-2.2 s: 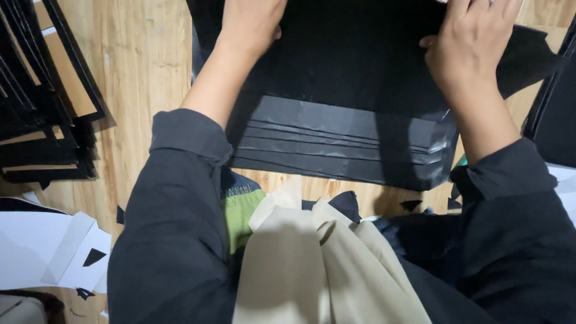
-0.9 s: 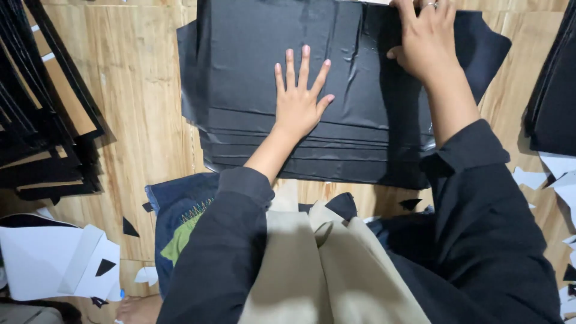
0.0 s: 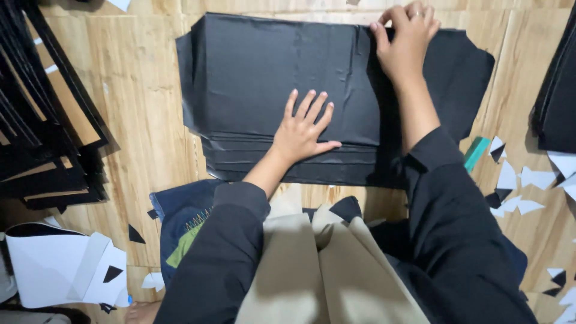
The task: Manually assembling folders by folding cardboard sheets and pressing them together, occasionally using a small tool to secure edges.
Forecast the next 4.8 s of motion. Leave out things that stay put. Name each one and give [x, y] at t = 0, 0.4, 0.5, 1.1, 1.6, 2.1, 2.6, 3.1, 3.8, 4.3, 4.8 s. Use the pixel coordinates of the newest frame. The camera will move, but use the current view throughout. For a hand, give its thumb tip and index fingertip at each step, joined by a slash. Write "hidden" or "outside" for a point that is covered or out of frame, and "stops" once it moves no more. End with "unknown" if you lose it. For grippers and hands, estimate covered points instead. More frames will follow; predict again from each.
black folder cover sheet: [335, 81] [334, 82] [335, 81] [332, 84] [331, 85] [331, 87] [328, 85] [328, 86] [330, 87] [330, 88] [316, 91]
left hand: [343, 143]/[333, 106] [344, 145]/[338, 101] [344, 145]/[339, 101] [312, 27]/[305, 17] [307, 11]/[299, 21] [284, 27]/[271, 21] [261, 24]/[248, 31] [251, 24]/[241, 27] [260, 21]/[234, 13] [338, 111]/[320, 73] [317, 105]/[317, 74]
right hand: [375, 22]/[384, 23] [378, 18]/[380, 27] [378, 19]/[382, 26] [369, 16]/[382, 30] [369, 15]/[380, 28] [367, 17]/[381, 32] [368, 16]/[382, 30] [368, 15]/[381, 28] [373, 17]/[383, 30] [380, 19]/[388, 24] [366, 106]/[378, 89]

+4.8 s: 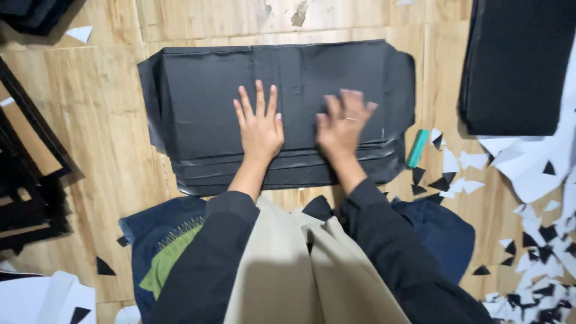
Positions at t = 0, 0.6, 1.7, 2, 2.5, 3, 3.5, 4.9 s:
stack of black folder covers: [284, 120] [284, 120] [284, 120] [284, 120] [284, 120] [284, 120] [284, 120] [328, 132]
green utility cutter: [418, 148] [424, 144] [301, 148] [359, 141] [276, 153] [191, 174] [427, 132] hidden
left hand: [278, 111]/[274, 83] [293, 155]/[271, 96] [278, 144]/[270, 95] [279, 144]/[270, 95] [229, 136]/[210, 88] [209, 112]/[210, 91] [196, 124]/[177, 98] [187, 163]/[174, 138]
right hand: [322, 108]/[328, 91] [414, 155]/[435, 132] [314, 154]/[312, 148] [351, 144]/[357, 136] [279, 154]/[287, 141] [205, 176]/[204, 165] [421, 138]/[436, 128] [425, 179]/[435, 147]

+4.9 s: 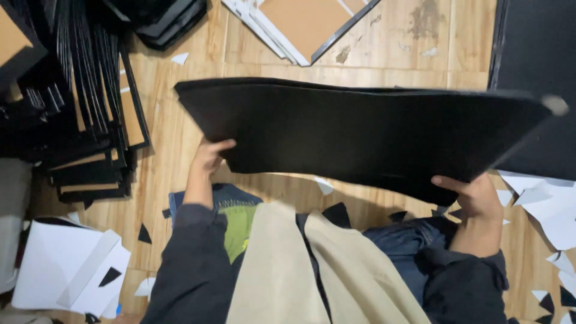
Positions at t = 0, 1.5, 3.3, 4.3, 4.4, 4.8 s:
stack of black folder covers: [351, 133] [317, 154] outside [545, 108] [541, 98] [532, 73]
left hand: [234, 142]/[229, 125] [291, 166]/[293, 135] outside [302, 114]/[296, 97] [300, 103]/[297, 93] [278, 53]/[282, 59]
right hand: [435, 181]/[445, 155] [417, 177]/[460, 136] outside [563, 143]/[559, 143] [561, 146]/outside [368, 149]/[409, 114]

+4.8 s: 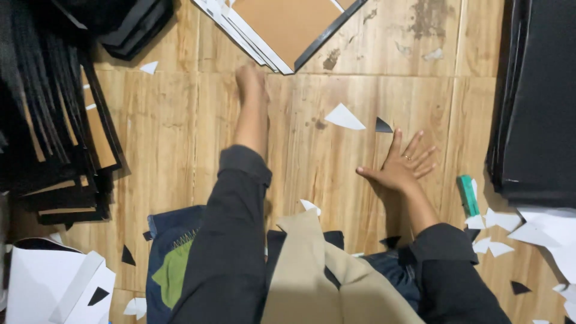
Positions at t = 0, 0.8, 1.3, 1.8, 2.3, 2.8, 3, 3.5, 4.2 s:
batch of brown cardboard covers: [281, 25] outside outside outside outside outside outside [294, 1] [287, 3]
left hand: [254, 61]/[259, 67] [260, 10]/[256, 12] [262, 21]/[257, 25] [261, 12]/[257, 12] outside outside outside/[246, 0] outside/[237, 5] outside

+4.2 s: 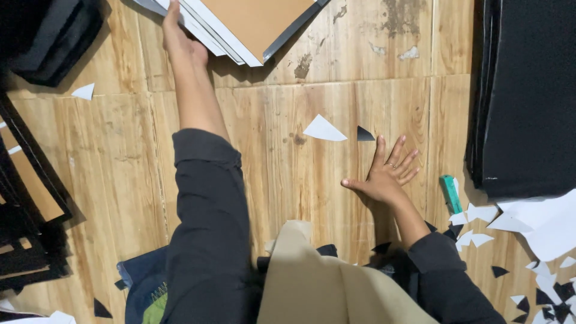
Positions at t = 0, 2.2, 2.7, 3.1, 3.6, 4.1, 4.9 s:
batch of brown cardboard covers: [245, 22] hidden [272, 70] [267, 73] stops
black and brown cardboard folder cover: hidden hidden [278, 87] [280, 79] [286, 110] [279, 229] [283, 166]
right hand: [341, 183]/[385, 135] [341, 182]/[382, 133] [341, 181]/[384, 135] [342, 181]/[385, 133] [329, 176]/[339, 153] [341, 264]/[318, 252] [341, 155]/[331, 136]

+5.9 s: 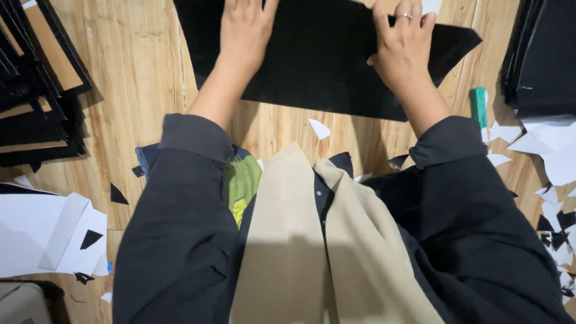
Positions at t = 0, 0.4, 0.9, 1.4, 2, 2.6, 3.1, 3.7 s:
black and brown cardboard folder cover: [324, 54] [319, 57] [315, 64] [316, 77] [314, 77] [313, 83] stops
black and brown cardboard folder cover: outside outside outside outside outside outside outside [318, 105]
right hand: [375, 55]/[381, 1] [365, 64]/[368, 9] [363, 68]/[357, 12] [361, 77]/[352, 31] [354, 84]/[375, 65] [425, 19]/[438, 20] outside [415, 114]/[433, 93]

